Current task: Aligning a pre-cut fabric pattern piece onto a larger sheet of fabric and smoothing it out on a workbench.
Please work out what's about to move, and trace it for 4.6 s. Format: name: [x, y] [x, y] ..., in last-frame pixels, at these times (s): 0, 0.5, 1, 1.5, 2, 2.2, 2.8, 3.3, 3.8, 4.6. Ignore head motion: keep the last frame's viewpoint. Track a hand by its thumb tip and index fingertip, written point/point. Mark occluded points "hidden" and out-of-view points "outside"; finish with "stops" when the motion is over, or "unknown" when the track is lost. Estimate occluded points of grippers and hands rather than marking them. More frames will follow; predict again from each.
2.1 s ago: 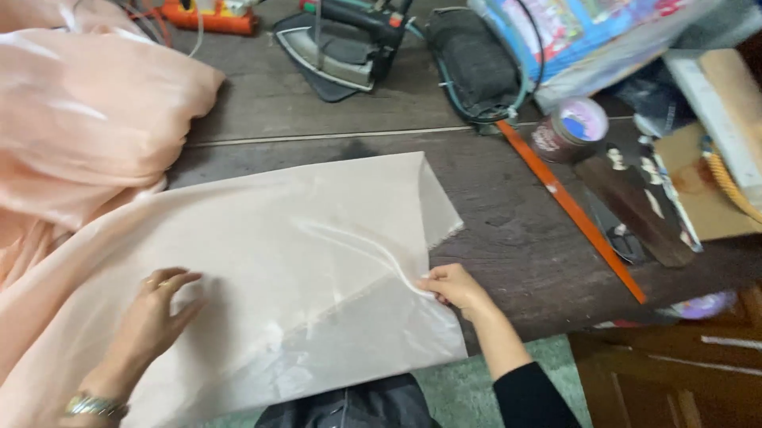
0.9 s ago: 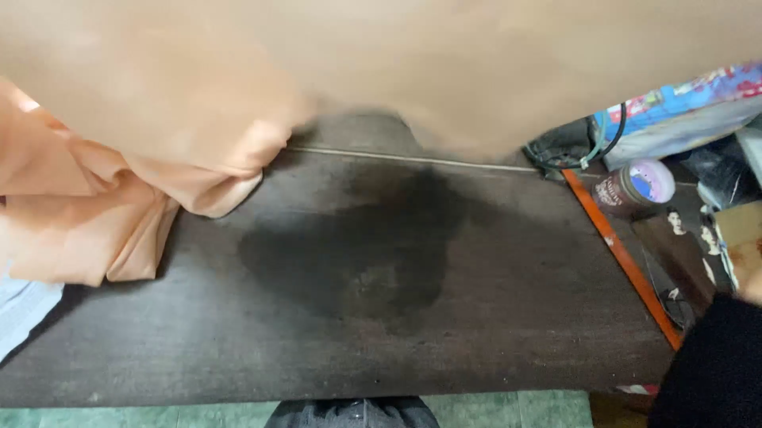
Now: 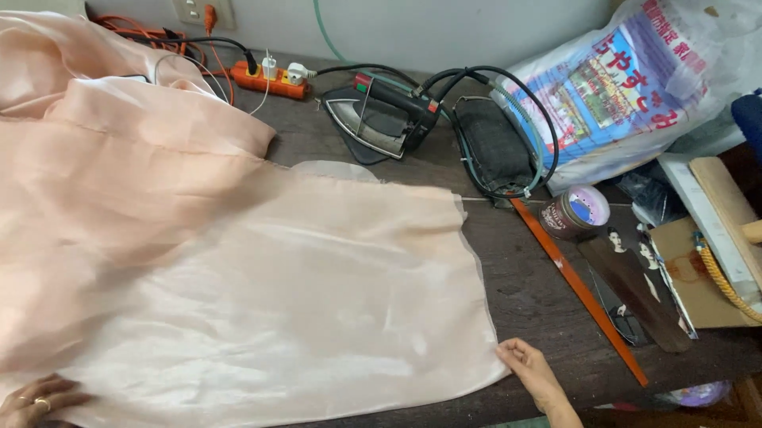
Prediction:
large sheer peach fabric sheet: [226, 285] [236, 294] [290, 286] [291, 289] [301, 281] [312, 277] [326, 269] [313, 276] stops
right hand: [497, 347]/[498, 355] [505, 361]/[509, 367] [469, 201]/[466, 193] [445, 200]/[451, 200] [462, 201]/[465, 203] [472, 200]/[475, 201] [483, 199]/[485, 199] [476, 204]/[481, 192] [475, 298]/[484, 272] [457, 295]/[468, 273]

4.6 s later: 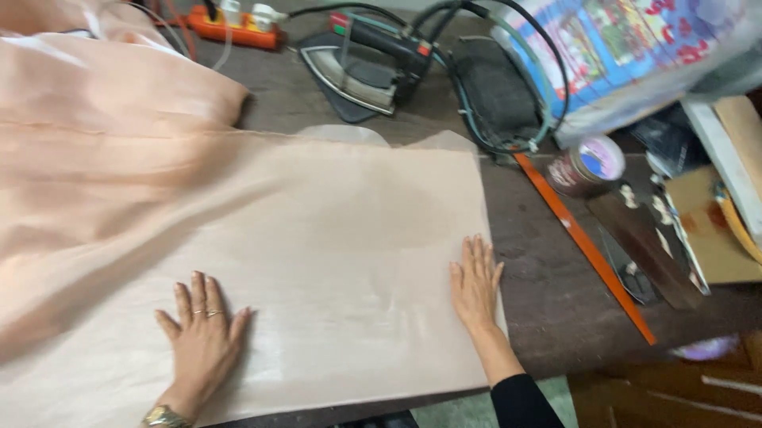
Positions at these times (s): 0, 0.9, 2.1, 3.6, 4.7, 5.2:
large sheer peach fabric sheet: [238, 267] [207, 273] [255, 259] [215, 277] [211, 289] [271, 267]
left hand: [251, 309]/[217, 275] [157, 161]/[147, 139] [122, 343]/[122, 344] [138, 388]/[123, 391] [147, 382]/[134, 384] [192, 286]/[193, 270]
right hand: [455, 265]/[467, 240] [435, 227]/[447, 201] [533, 312]/[524, 315] [510, 346]/[512, 338] [513, 351]/[513, 346] [492, 273]/[490, 267]

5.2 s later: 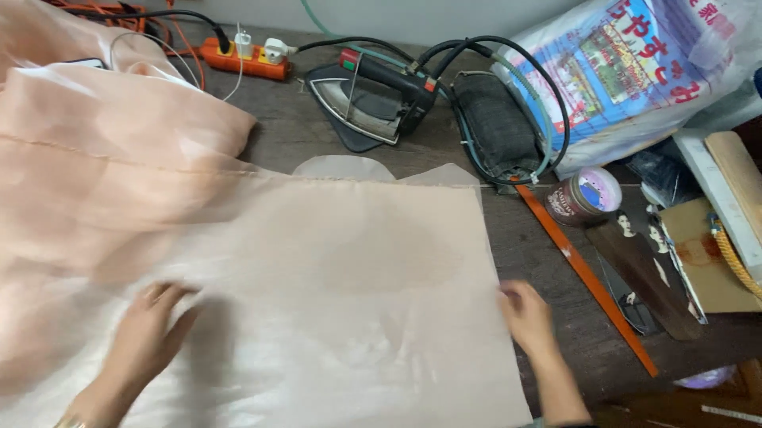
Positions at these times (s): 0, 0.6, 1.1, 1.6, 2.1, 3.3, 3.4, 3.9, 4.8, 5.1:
pre-cut peach fabric pattern piece: hidden hidden hidden hidden outside outside outside outside [373, 222] [414, 235]
left hand: [198, 311]/[199, 295] [289, 220]/[283, 193] [314, 219]/[309, 191] [298, 231]/[296, 198] [220, 325]/[204, 289] outside outside outside [337, 185]/[343, 178] [326, 241]/[315, 209]
right hand: [499, 298]/[496, 291] [430, 225]/[433, 201] [457, 209]/[466, 193] [475, 228]/[482, 207] [405, 251]/[406, 228] [10, 294]/[15, 296] [11, 298]/[17, 302] [29, 309]/[36, 314] [443, 268]/[382, 266] [562, 260]/[515, 252]

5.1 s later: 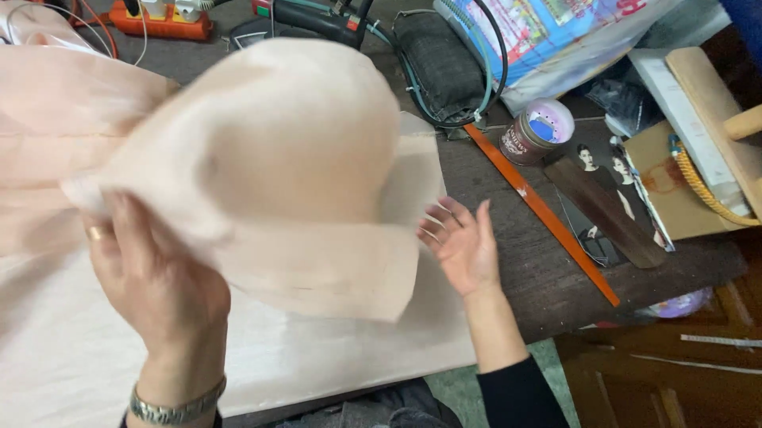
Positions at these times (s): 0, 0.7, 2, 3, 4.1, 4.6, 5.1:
pre-cut peach fabric pattern piece: [280, 184] [312, 260] [314, 271] [342, 254] [340, 259] [326, 256] [324, 254]
left hand: [116, 192]/[109, 157] [205, 335]/[210, 338] [189, 312]/[190, 300] [192, 319]/[197, 325] [193, 315]/[197, 319] stops
right hand: [488, 202]/[441, 199] [441, 270]/[431, 272] [397, 313]/[396, 315] [444, 260]/[454, 269] [438, 261]/[450, 276] [433, 264]/[438, 277] [434, 262]/[445, 278]

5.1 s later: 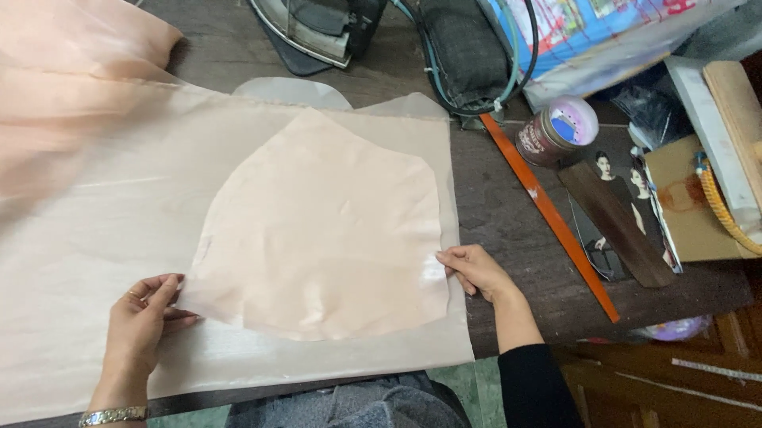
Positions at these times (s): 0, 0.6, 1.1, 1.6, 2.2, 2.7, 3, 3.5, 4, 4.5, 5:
left hand: [177, 279]/[179, 280] [177, 277]/[180, 279] [178, 276]/[179, 278] [178, 278]/[180, 279] [183, 284]/[182, 283] [192, 290]/[192, 286] [190, 288]/[189, 284] [188, 284]/[191, 284] [188, 284]/[189, 282] [194, 283]/[192, 282] [191, 308]/[187, 295]
right hand: [437, 254]/[446, 272] [438, 250]/[450, 272] [439, 249]/[449, 271] [438, 249]/[448, 271] [438, 254]/[449, 274] [434, 261]/[439, 270] [433, 259]/[442, 269] [433, 258]/[443, 268] [435, 257]/[443, 268] [438, 257]/[444, 269] [444, 283]/[456, 290]

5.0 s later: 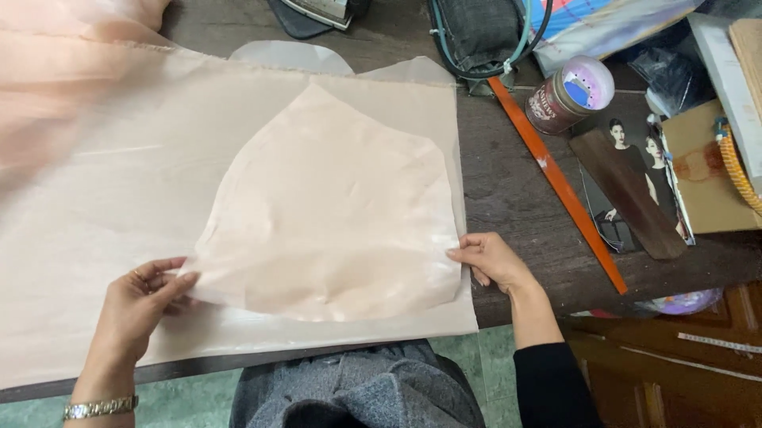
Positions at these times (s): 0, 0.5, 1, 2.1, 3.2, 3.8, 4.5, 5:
pre-cut peach fabric pattern piece: [333, 210] [331, 221] [328, 227] [334, 226] [330, 221] stops
left hand: [194, 276]/[190, 264] [192, 279]/[194, 275] [191, 279]/[196, 278] [195, 279]/[198, 276] [195, 276]/[196, 272] stops

